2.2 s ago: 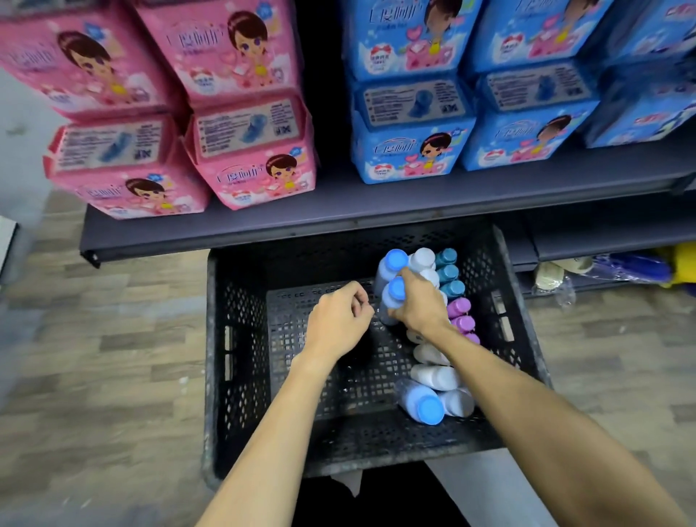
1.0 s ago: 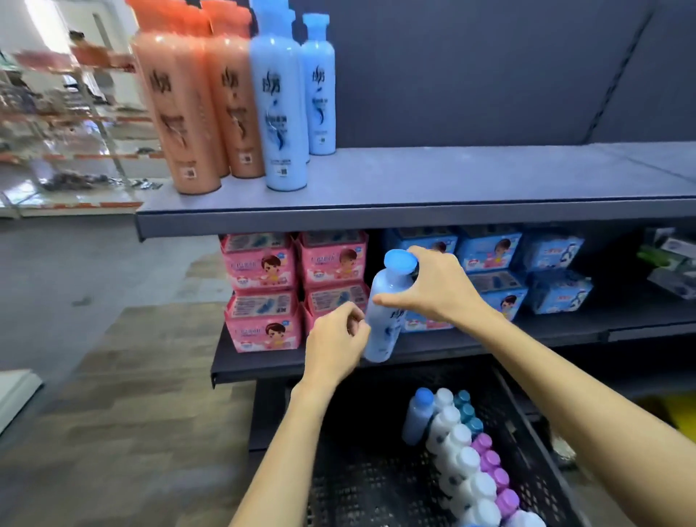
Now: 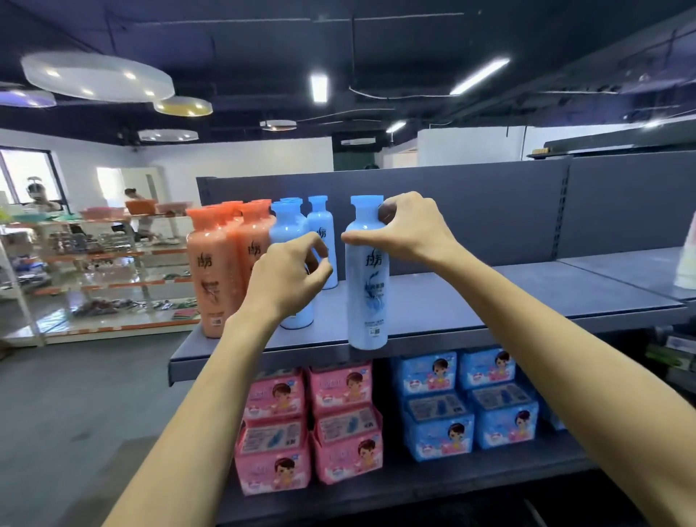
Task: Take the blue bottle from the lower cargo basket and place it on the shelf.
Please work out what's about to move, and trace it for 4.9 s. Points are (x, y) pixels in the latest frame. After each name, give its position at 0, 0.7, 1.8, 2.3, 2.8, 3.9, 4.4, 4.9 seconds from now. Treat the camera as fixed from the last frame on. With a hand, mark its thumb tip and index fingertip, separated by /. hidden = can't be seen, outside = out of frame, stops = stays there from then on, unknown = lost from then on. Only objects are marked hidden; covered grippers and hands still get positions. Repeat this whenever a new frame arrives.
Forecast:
blue shampoo bottle: (368, 273) (358, 270) (345, 260) (329, 253) (326, 246) (325, 246) (323, 247) (327, 261)
left hand: (324, 262)/(324, 262) (324, 273)/(324, 273) (319, 310)/(312, 313) (312, 305)/(303, 313) (313, 305)/(303, 313) (311, 303)/(303, 315) (313, 305)/(304, 314) (349, 323)/(340, 328)
right hand: (346, 236)/(390, 233) (333, 244)/(364, 222) (330, 316)/(356, 305) (320, 303)/(347, 293) (317, 295)/(340, 286) (316, 294)/(338, 285) (323, 298)/(345, 286) (372, 325)/(381, 302)

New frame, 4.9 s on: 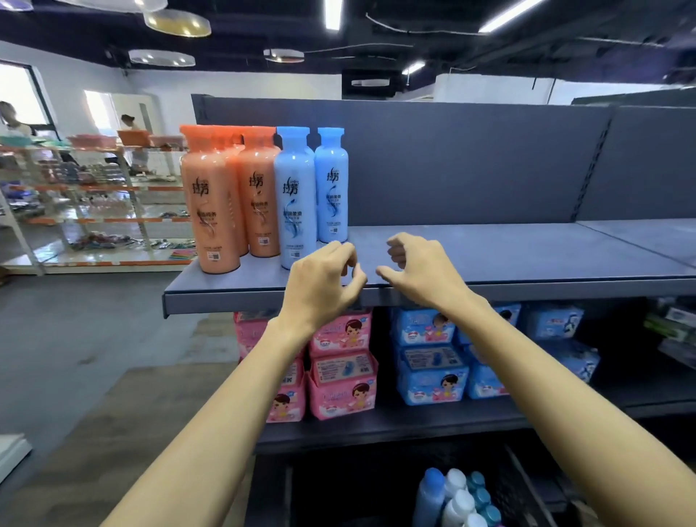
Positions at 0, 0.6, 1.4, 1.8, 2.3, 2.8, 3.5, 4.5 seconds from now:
blue shampoo bottle: (430, 499) (430, 499) (430, 499) (429, 490) (423, 490) (423, 486) (425, 455) (395, 300)
left hand: (356, 266)/(346, 271) (422, 395)/(415, 397) (417, 488)/(413, 489) (412, 491)/(408, 491) (400, 512)/(397, 508) (397, 508)/(394, 506) (392, 444)/(390, 440) (354, 303)/(354, 295)
right hand: (379, 271)/(391, 248) (448, 383)/(450, 355) (446, 509)/(451, 491) (433, 504)/(443, 488) (417, 509)/(427, 493) (417, 504)/(431, 486) (412, 465)/(438, 448) (374, 295)/(413, 284)

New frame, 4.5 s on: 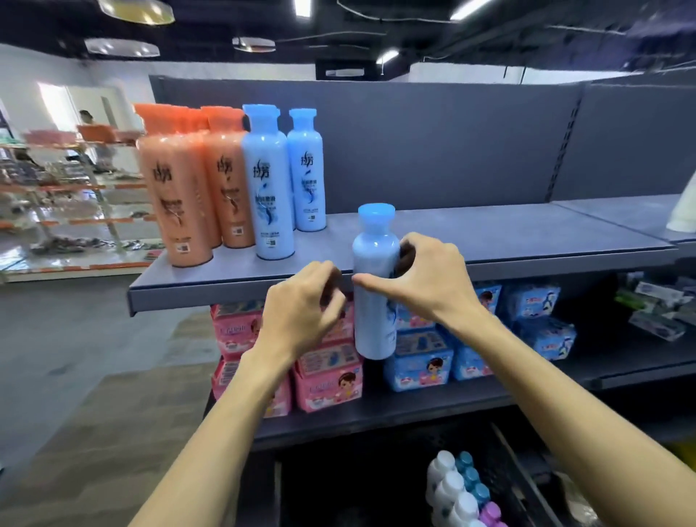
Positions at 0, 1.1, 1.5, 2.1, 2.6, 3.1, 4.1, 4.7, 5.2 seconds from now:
blue shampoo bottle: (376, 283) (330, 189) (329, 191) (314, 185) (310, 180) (303, 177) stops
left hand: (335, 290)/(334, 282) (296, 206)/(290, 201) (287, 230)/(282, 228) (291, 230)/(287, 234) (290, 233)/(285, 237) (302, 228)/(292, 228) (450, 344)/(436, 326) outside outside
right hand: (355, 279)/(394, 267) (304, 168)/(354, 168) (328, 240)/(341, 212) (313, 238)/(330, 219) (309, 230)/(328, 215) (313, 239)/(330, 226) (458, 339)/(465, 324) outside/(496, 526) outside

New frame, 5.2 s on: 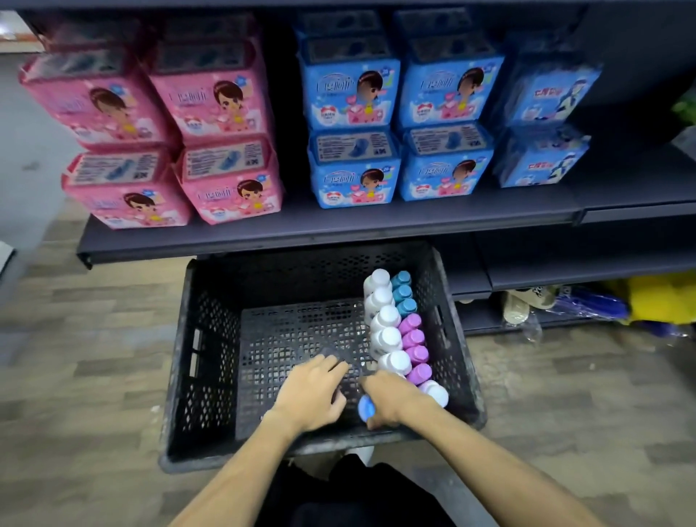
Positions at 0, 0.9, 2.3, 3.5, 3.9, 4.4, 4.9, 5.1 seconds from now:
blue shampoo bottle: (367, 407) (340, 374) (144, 14) outside outside outside outside outside
left hand: (335, 401)/(335, 386) (304, 381)/(301, 372) (129, 80)/(136, 65) outside outside outside outside outside
right hand: (371, 421)/(372, 394) (340, 392)/(347, 368) outside outside outside outside outside outside

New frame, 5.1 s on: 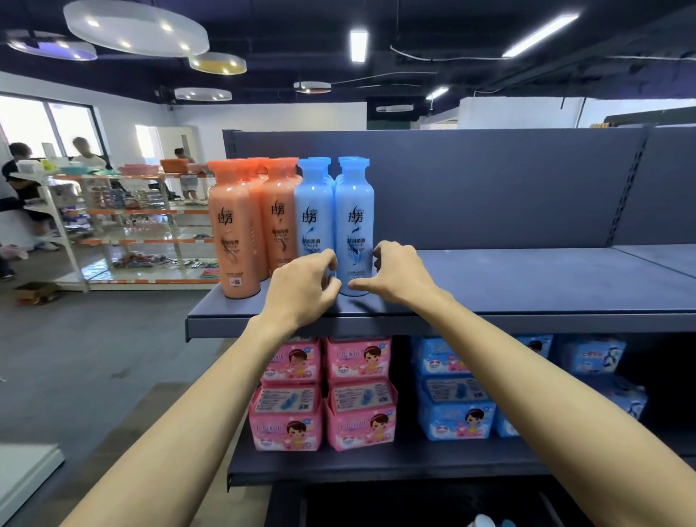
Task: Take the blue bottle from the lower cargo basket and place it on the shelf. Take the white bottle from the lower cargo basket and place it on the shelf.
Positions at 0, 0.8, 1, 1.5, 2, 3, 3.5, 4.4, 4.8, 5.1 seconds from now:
left hand: (333, 277)/(330, 269) (434, 248)/(433, 243) (470, 253)/(468, 248) (502, 285)/(501, 276) (504, 408)/(499, 397) outside outside outside outside outside
right hand: (346, 287)/(375, 268) (447, 283)/(463, 257) (484, 284)/(496, 256) (526, 320)/(535, 287) (526, 429)/(538, 396) outside outside outside outside outside

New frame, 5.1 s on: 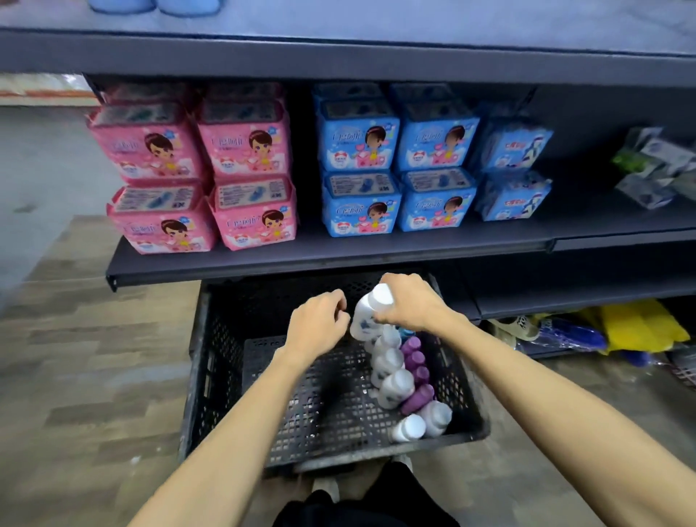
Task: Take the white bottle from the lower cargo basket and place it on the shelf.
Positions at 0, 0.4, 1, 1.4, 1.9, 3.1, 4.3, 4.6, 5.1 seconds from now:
white shampoo bottle: (370, 313) (366, 246) (380, 87) outside outside outside outside outside outside
left hand: (341, 313)/(342, 309) (335, 240)/(337, 234) (323, 68)/(326, 60) outside outside outside outside outside outside
right hand: (374, 317)/(386, 299) (366, 241)/(377, 218) (376, 43)/(393, 17) outside outside (390, 13)/outside outside outside outside

